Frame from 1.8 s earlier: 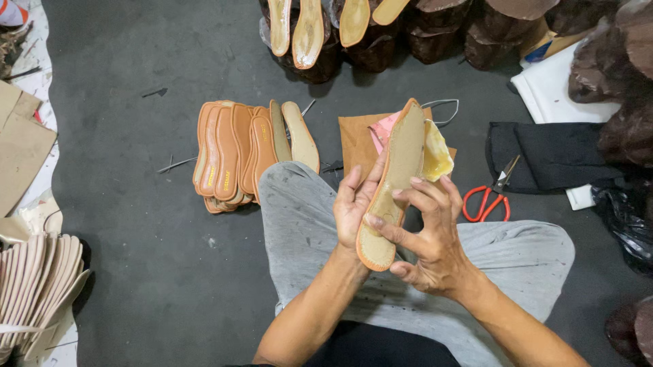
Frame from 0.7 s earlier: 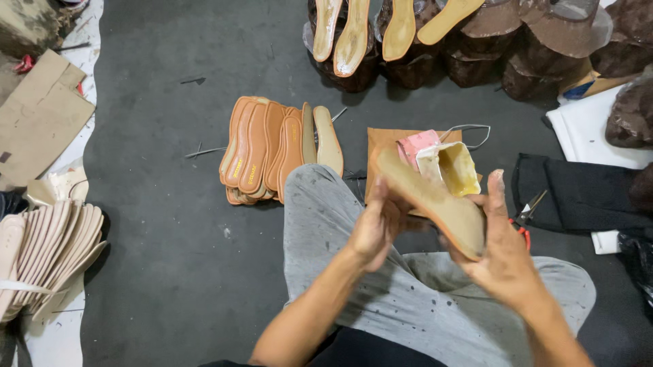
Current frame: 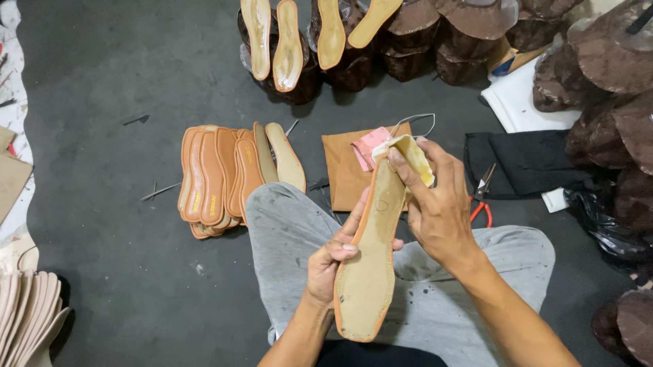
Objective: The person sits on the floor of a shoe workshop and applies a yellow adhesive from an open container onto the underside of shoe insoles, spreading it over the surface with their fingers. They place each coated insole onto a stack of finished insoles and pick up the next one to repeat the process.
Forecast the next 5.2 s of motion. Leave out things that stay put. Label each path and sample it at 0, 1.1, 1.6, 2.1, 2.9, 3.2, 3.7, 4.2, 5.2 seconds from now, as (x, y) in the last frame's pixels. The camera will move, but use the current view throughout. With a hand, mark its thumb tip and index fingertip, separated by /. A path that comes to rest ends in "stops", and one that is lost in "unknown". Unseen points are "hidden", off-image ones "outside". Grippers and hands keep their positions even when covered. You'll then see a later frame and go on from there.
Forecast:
tan insole with orange rim: (371, 250) (332, 236) (340, 231) (370, 221) (371, 216) (376, 215) (358, 212) (366, 229) (367, 254)
left hand: (345, 252)/(371, 190) (309, 223)/(336, 201) (314, 221)/(345, 201) (343, 215)/(366, 182) (313, 196)/(375, 177) (318, 192)/(383, 177) (332, 202)/(358, 174) (329, 187)/(382, 190) (345, 215)/(364, 179)
right hand: (410, 195)/(389, 153) (402, 181)/(406, 164) (407, 178)/(421, 180) (399, 248)/(361, 216) (383, 246)/(347, 242) (378, 243)/(349, 229) (385, 265)/(340, 261) (409, 237)/(409, 156) (392, 203)/(369, 172)

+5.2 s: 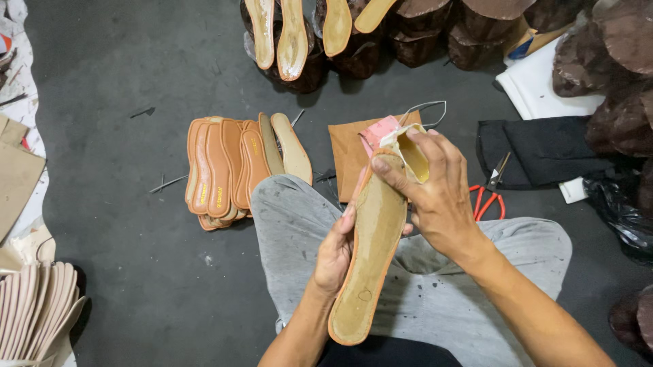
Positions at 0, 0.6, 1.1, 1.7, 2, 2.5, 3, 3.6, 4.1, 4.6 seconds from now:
tan insole with orange rim: (371, 250) (355, 233) (348, 228) (349, 225) (405, 205) (426, 72) outside outside stops
left hand: (349, 209)/(369, 172) (308, 188)/(358, 160) (296, 186)/(346, 155) (310, 185)/(352, 170) (373, 187)/(392, 167) (396, 137)/(398, 115) (433, 7)/outside (424, 20)/(417, 18) (299, 124)/(300, 106) (284, 175)/(282, 159)
right hand: (399, 196)/(374, 164) (394, 222)/(349, 211) (384, 261)/(341, 256) (395, 240)/(399, 193) (433, 204)/(446, 175) (511, 170)/(566, 144) (485, 179)/(515, 161) (479, 179)/(506, 158) (458, 187)/(483, 161) (449, 195)/(466, 167)

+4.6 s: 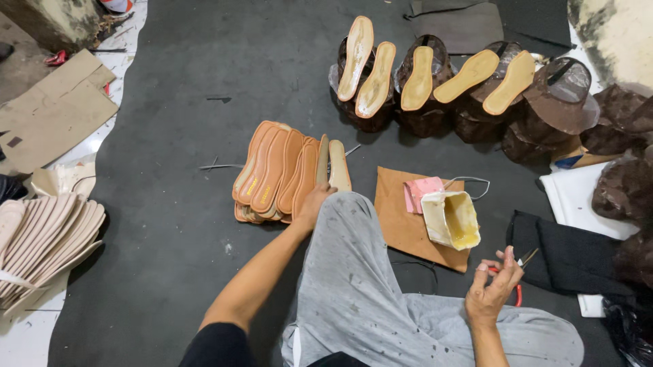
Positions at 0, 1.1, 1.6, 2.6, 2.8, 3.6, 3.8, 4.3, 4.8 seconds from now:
tan insole with orange rim: (340, 168) (402, 213) (376, 253) (426, 236) (431, 243) (428, 251) (426, 254) (418, 253) (407, 286)
left hand: (332, 195)/(336, 181) (402, 230)/(424, 222) (364, 237)/(397, 228) (404, 207)/(446, 196) (405, 209)/(456, 202) (425, 236)/(454, 212) (424, 235)/(462, 218) (400, 222)/(424, 217) (424, 249)/(440, 214)
right hand: (484, 266)/(509, 246) (469, 247)/(511, 201) (445, 230)/(458, 215) (427, 326)/(427, 261) (448, 312)/(439, 253) (427, 324)/(411, 280) (439, 332)/(410, 296) (439, 295)/(498, 224) (480, 264)/(468, 223)

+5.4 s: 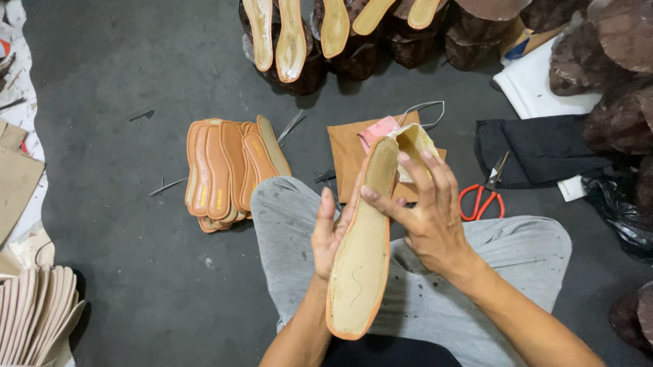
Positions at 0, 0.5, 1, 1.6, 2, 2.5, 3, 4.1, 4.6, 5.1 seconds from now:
tan insole with orange rim: (363, 239) (337, 230) (343, 218) (366, 206) (375, 208) (360, 207) (369, 202) (347, 176) (327, 176) (354, 190)
left hand: (322, 193)/(374, 165) (320, 202)/(348, 181) (322, 208)/(344, 179) (323, 193)/(372, 164) (321, 190)/(379, 166) (341, 202)/(361, 161) (327, 220)/(372, 163) (318, 195)/(339, 140) (309, 191)/(303, 143) (331, 203)/(353, 150)
right hand: (409, 207)/(364, 190) (421, 169)/(415, 154) (417, 173)/(428, 179) (406, 235)/(365, 217) (394, 230)/(349, 228) (390, 266)/(338, 272) (422, 197)/(395, 168) (388, 246)/(353, 222) (394, 250)/(340, 248) (375, 225)/(359, 215)

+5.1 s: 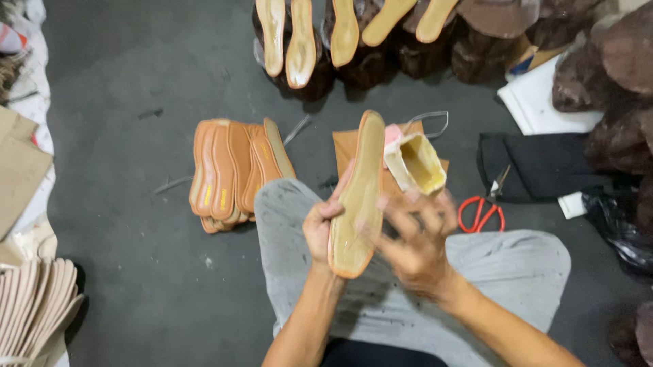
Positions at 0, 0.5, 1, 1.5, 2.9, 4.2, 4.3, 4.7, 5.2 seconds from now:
tan insole with orange rim: (357, 195) (413, 163) outside outside outside (459, 5) stops
tan insole with orange rim: (264, 165) (264, 165) (264, 165) (264, 165) (264, 165) (264, 165) (259, 156) (214, 161) (354, 189)
left hand: (334, 206)/(358, 156) (359, 176)/(379, 147) (476, 1)/outside outside (496, 6)/outside (276, 179)/(262, 160) (272, 184)/(253, 160) (201, 168)/(199, 145) (284, 174)/(326, 175)
right hand: (376, 229)/(361, 219) (490, 196)/(471, 175) (499, 217)/(504, 192) (490, 214)/(493, 190) (491, 207)/(500, 179) (478, 211)/(483, 184) (481, 211)/(487, 185) (485, 213)/(492, 188) (425, 180)/(450, 140)

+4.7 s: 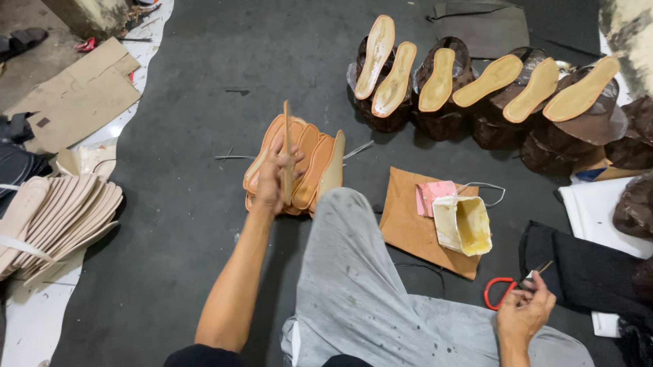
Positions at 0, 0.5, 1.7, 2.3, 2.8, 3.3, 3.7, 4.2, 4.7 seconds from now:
tan insole with orange rim: (287, 153) (408, 226) (394, 258) (430, 242) (436, 251) (436, 255) (428, 259) (406, 266) (412, 291)
left hand: (286, 155)/(287, 136) (362, 189)/(399, 204) (393, 233)/(414, 227) (409, 217)/(457, 208) (404, 223)/(459, 218) (426, 249)/(460, 232) (411, 221)/(458, 225) (414, 243)/(433, 211) (419, 275)/(455, 235)
right hand: (519, 296)/(535, 276) (488, 243)/(523, 215) (519, 260)/(497, 256) (414, 346)/(422, 274) (434, 318)/(424, 263) (412, 336)/(398, 290) (444, 304)/(501, 232) (442, 286)/(473, 236) (488, 256)/(476, 219)

